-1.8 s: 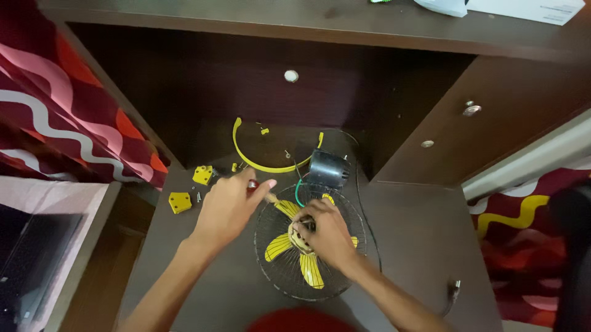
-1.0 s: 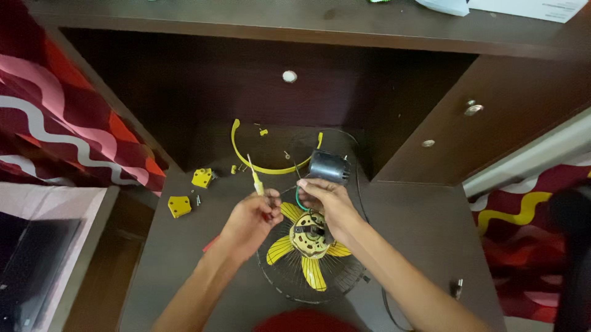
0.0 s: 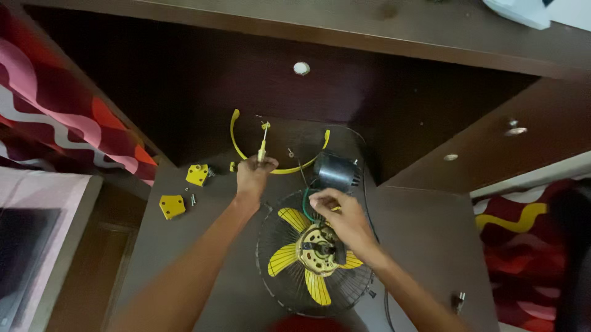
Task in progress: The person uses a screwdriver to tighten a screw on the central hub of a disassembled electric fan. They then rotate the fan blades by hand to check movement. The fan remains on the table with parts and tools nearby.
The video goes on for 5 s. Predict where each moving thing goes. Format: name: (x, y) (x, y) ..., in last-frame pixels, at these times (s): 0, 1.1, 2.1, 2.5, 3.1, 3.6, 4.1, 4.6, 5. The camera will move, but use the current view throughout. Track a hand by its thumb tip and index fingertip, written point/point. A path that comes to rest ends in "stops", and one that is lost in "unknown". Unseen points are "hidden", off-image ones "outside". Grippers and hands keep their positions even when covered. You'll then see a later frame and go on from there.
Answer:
yellow tester screwdriver: (262, 150) (258, 123) (241, 208) (285, 219) (301, 223) (303, 228) (303, 228) (303, 227) (297, 231)
fan with yellow blades and wire guard: (319, 250) (319, 250) (319, 250) (333, 246) (332, 244) (330, 247) (330, 249) (329, 248) (325, 252)
left hand: (273, 164)/(275, 164) (261, 139)/(255, 138) (246, 212)/(251, 222) (295, 224)/(290, 230) (313, 229)/(306, 226) (313, 229)/(311, 224) (312, 231)/(312, 227) (312, 231)/(313, 228) (307, 233)/(308, 228)
right hand: (313, 203)/(311, 200) (309, 206)/(306, 204) (330, 217)/(329, 209) (323, 234)/(329, 215) (336, 241)/(345, 222) (339, 242)/(342, 228) (342, 241)/(340, 227) (344, 238)/(341, 224) (335, 255)/(338, 234)

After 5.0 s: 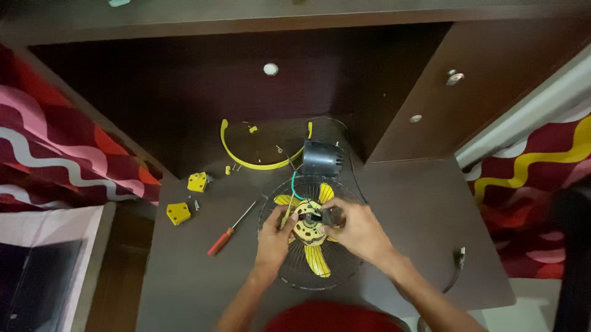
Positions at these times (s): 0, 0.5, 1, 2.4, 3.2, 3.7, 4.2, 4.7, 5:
left hand: (296, 214)/(297, 210) (297, 215)/(295, 214) (297, 215)/(296, 216) (298, 213)/(297, 215) (297, 213)/(297, 214) (296, 215)/(297, 217) (299, 223)/(297, 221) (300, 221)/(299, 224) (300, 221)/(300, 225)
right hand: (325, 231)/(327, 211) (325, 213)/(343, 212) (331, 223)/(322, 203) (327, 209)/(330, 215) (327, 210)/(330, 213) (330, 221)/(323, 200) (330, 221)/(322, 202) (334, 216)/(326, 201) (331, 210)/(335, 216)

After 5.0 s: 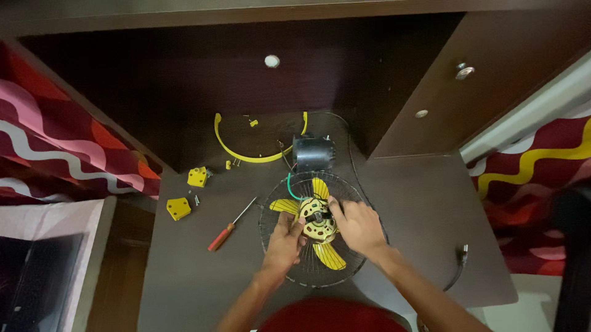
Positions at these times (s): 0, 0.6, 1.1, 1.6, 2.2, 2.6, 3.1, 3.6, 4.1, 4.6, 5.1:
right hand: (334, 206)/(338, 212) (333, 207)/(333, 201) (333, 202)/(340, 214) (338, 221)/(336, 210) (340, 221)/(330, 201) (335, 209)/(339, 221) (333, 204)/(341, 227) (334, 202)/(339, 224) (336, 202)/(338, 217) (336, 202)/(341, 222) (338, 201)/(339, 216)

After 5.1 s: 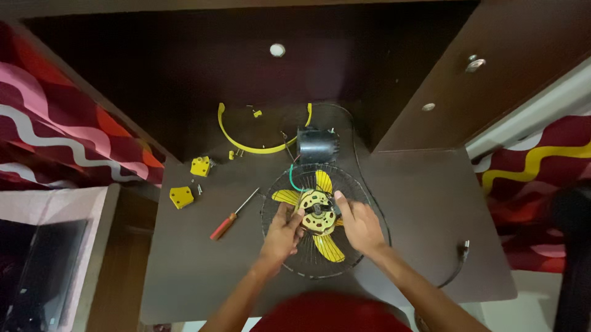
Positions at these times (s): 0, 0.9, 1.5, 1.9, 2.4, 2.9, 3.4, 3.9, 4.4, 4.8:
right hand: (339, 194)/(340, 210) (341, 195)/(341, 212) (342, 194)/(345, 216) (344, 195)/(348, 225) (336, 193)/(343, 196) (334, 193)/(338, 206) (336, 190)/(339, 207) (338, 191)/(338, 201) (336, 192)/(336, 198) (334, 193)/(349, 209)

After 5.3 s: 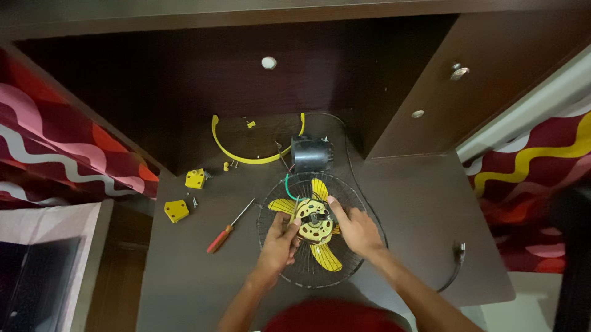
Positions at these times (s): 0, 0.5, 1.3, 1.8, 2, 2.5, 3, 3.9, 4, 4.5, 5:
left hand: (298, 219)/(298, 224) (299, 218)/(299, 221) (299, 218)/(299, 223) (298, 219)/(298, 224) (298, 219)/(295, 220) (299, 221)/(299, 223) (298, 222)/(297, 224) (298, 220)/(296, 224) (299, 220)/(297, 223) (299, 219)/(297, 221) (298, 220)/(290, 215)
right hand: (334, 202)/(346, 225) (335, 200)/(337, 223) (332, 201)/(351, 199) (336, 213)/(332, 198) (343, 221)/(330, 197) (332, 201)/(334, 213) (334, 200)/(336, 220) (334, 198)/(339, 224) (334, 198)/(339, 225) (335, 198)/(334, 218) (333, 200)/(338, 227)

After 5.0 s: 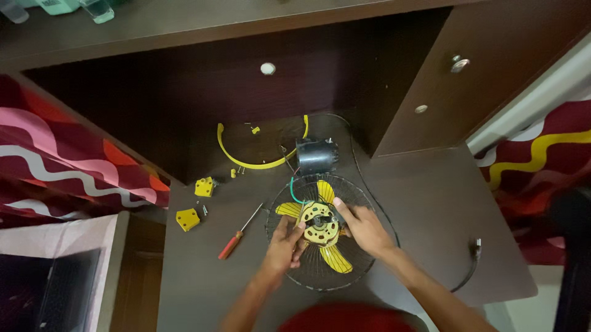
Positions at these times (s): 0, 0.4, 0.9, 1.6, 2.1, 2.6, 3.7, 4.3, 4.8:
right hand: (338, 201)/(345, 228) (340, 205)/(341, 231) (342, 206)/(340, 229) (341, 206)/(333, 221) (340, 204)/(336, 212) (337, 204)/(334, 227) (341, 206)/(336, 227) (342, 206)/(335, 227) (342, 201)/(338, 221)

